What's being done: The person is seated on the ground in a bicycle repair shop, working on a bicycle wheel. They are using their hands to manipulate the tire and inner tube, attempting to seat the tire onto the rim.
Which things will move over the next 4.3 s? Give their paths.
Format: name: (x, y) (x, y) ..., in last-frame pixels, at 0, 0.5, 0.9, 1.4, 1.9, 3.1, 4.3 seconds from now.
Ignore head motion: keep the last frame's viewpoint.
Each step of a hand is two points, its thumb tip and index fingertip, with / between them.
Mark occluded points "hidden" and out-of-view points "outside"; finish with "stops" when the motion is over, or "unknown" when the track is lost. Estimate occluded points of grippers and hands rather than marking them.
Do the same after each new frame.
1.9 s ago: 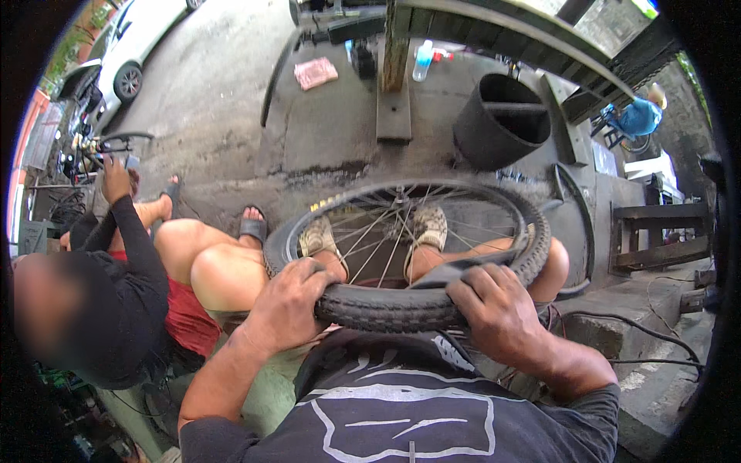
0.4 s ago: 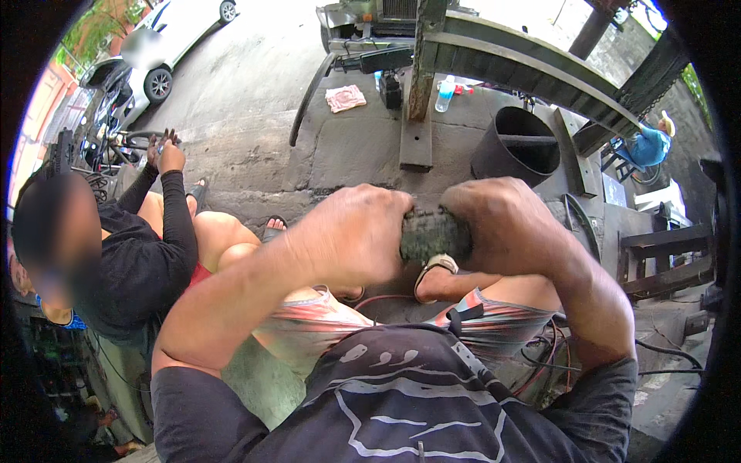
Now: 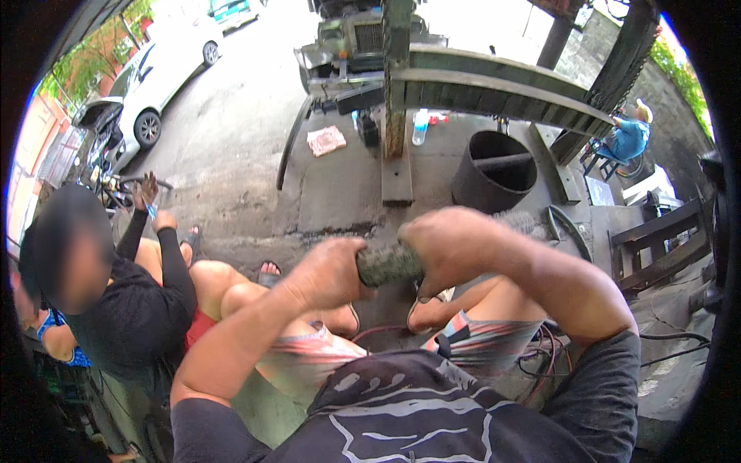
bicycle wheel with black knobby tire: (396, 260) (397, 249) (409, 276) (393, 246) (387, 246) (393, 284) (372, 296)
left hand: (367, 286)/(364, 261) (376, 263)/(366, 240) (379, 300)/(380, 280) (351, 251)/(348, 227) (341, 262)/(330, 240) (360, 354)/(378, 327) (428, 323)/(413, 303)
right hand: (428, 288)/(421, 255) (412, 244)/(411, 237) (429, 289)/(433, 277) (429, 233)/(426, 221) (440, 246)/(428, 211) (454, 346)/(435, 292) (462, 315)/(458, 289)

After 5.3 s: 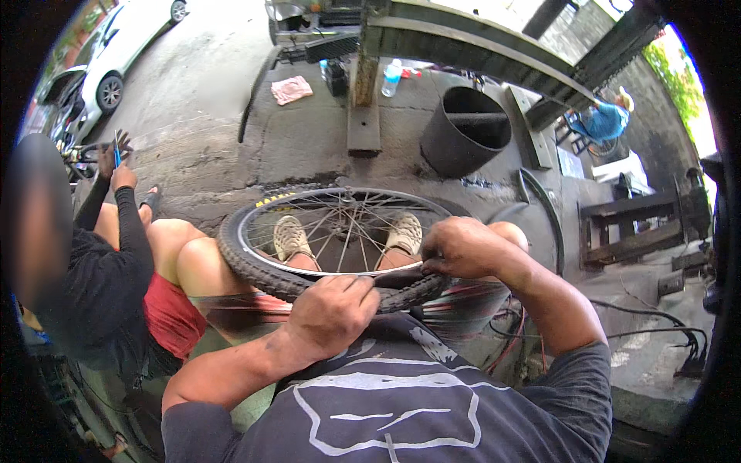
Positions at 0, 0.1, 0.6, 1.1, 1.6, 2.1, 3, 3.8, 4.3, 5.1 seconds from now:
bicycle wheel with black knobby tire: (345, 243) (348, 240) (352, 239) (355, 240) (356, 238) (360, 237) (367, 198) (349, 171) (344, 181) (333, 205)
left hand: (370, 307)/(366, 301) (367, 315)/(370, 302) (361, 312)/(362, 302) (359, 309)/(366, 300) (360, 305)/(361, 297) (356, 297)/(360, 291) (333, 210)/(348, 180) (286, 161)/(289, 129) (315, 174)/(334, 146) (322, 209)/(338, 174)
right hand: (428, 267)/(431, 259) (428, 271)/(431, 261) (419, 299)/(407, 286) (413, 299)/(414, 291) (422, 309)/(403, 280) (434, 288)/(423, 268) (405, 205)/(399, 180) (405, 158)/(404, 135) (378, 179)/(374, 157) (356, 210)/(351, 184)

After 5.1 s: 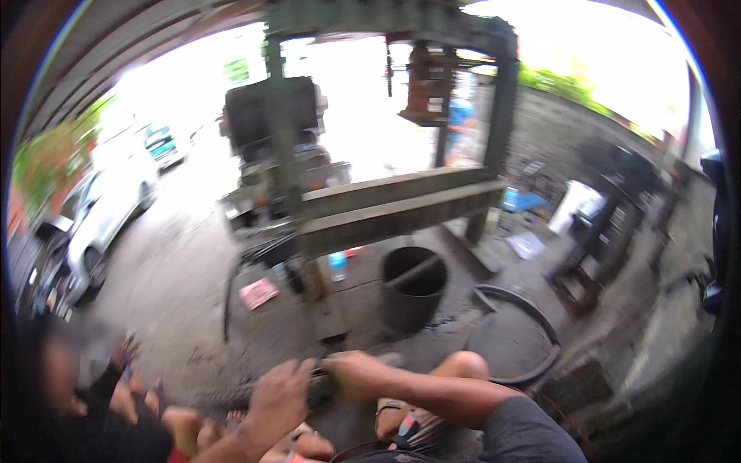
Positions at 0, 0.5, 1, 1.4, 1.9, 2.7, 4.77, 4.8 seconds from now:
bicycle wheel with black knobby tire: (315, 388) (284, 390) (271, 388) (294, 369) (313, 372) (331, 374) stops
left hand: (306, 392)/(311, 367) (319, 380)/(315, 363) (286, 375)/(285, 359) (252, 359)/(253, 334) (309, 349)/(308, 330) (309, 356)/(313, 337) (282, 393)/(276, 369) (279, 393)/(272, 368)
right hand: (336, 388)/(327, 370) (371, 377)/(364, 364) (348, 370)/(321, 332) (351, 345)/(336, 320) (347, 353)/(316, 301) (352, 359)/(334, 330) (336, 365)/(323, 351) (337, 363)/(323, 350)

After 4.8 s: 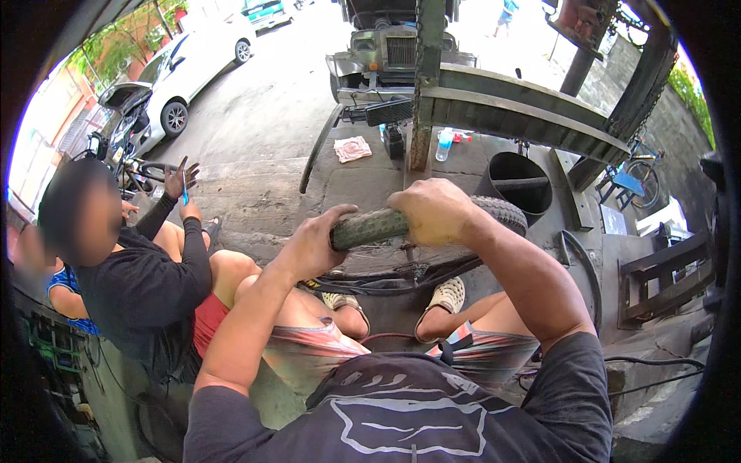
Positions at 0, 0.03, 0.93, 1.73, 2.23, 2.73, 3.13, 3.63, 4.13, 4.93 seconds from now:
bicycle wheel with black knobby tire: (403, 250) (403, 247) (409, 241) (423, 244) (413, 236) (415, 242) (417, 245) (418, 246) (435, 227) (463, 241)
left hand: (343, 250)/(345, 221) (340, 249)/(341, 219) (341, 236)/(344, 207) (380, 237)/(391, 197) (367, 220)/(381, 177) (370, 229)/(377, 197) (374, 238)/(383, 207) (363, 236)/(375, 207) (397, 214)/(392, 187) (439, 230)/(425, 200)
right hand: (415, 232)/(405, 213) (417, 230)/(406, 211) (444, 214)/(445, 189) (432, 225)/(424, 203) (455, 216)/(448, 186) (440, 221)/(437, 202) (434, 227)/(429, 208) (465, 220)/(460, 197) (420, 236)/(429, 212) (390, 241)/(394, 226)

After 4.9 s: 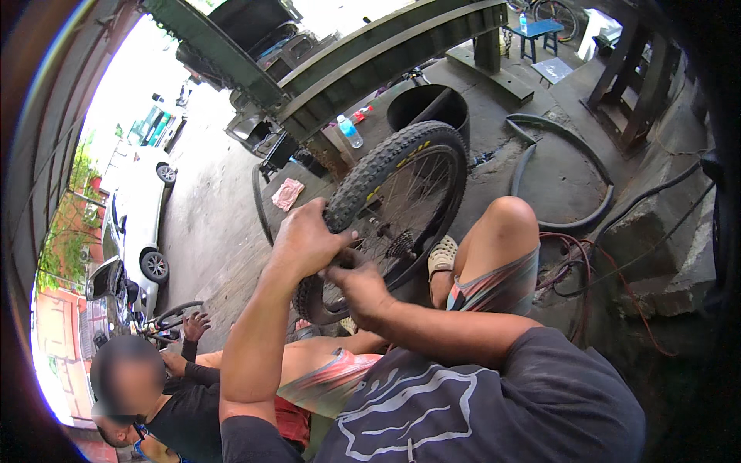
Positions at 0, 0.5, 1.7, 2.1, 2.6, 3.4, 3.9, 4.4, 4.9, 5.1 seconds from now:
bicycle wheel with black knobby tire: (384, 222) (383, 224) (368, 246) (357, 248) (362, 248) (365, 231) (372, 227) (365, 229) (363, 235) (352, 240)
left hand: (350, 233)/(326, 217) (344, 237)/(322, 220) (329, 264)/(319, 236) (313, 287)/(292, 260) (327, 260)/(313, 233) (317, 240)/(307, 224) (328, 247)/(314, 230) (319, 270)/(301, 252) (317, 284)/(304, 257) (297, 273)/(277, 236)
right hand: (321, 271)/(319, 255) (317, 271)/(318, 256) (355, 231)/(342, 224) (349, 232)/(337, 220) (361, 230)/(347, 222) (339, 292)/(338, 263) (314, 299)/(309, 288) (360, 297)/(357, 285) (340, 230)/(333, 225) (340, 208)/(321, 198)

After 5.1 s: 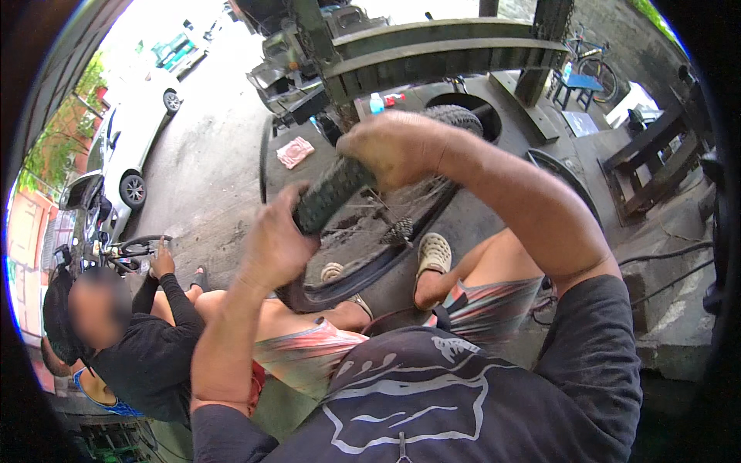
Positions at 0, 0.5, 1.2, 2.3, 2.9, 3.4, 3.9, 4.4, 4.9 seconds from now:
bicycle wheel with black knobby tire: (380, 212) (391, 213) (384, 205) (433, 214) (435, 209) (456, 260) (436, 263) (433, 261) (453, 263)
left hand: (310, 229)/(302, 185) (337, 225)/(328, 187) (336, 230)/(327, 202) (441, 192)/(425, 171) (419, 195)/(399, 172) (446, 359)/(460, 294) (450, 353)/(466, 288) (436, 351)/(445, 296) (362, 272)/(366, 287)
right hand: (379, 177)/(362, 161) (388, 184)/(371, 171) (367, 223)/(364, 195) (401, 241)/(387, 239) (349, 246)/(351, 234) (480, 324)/(468, 301) (481, 312)/(472, 299) (475, 308)/(467, 294) (485, 304)/(472, 294)

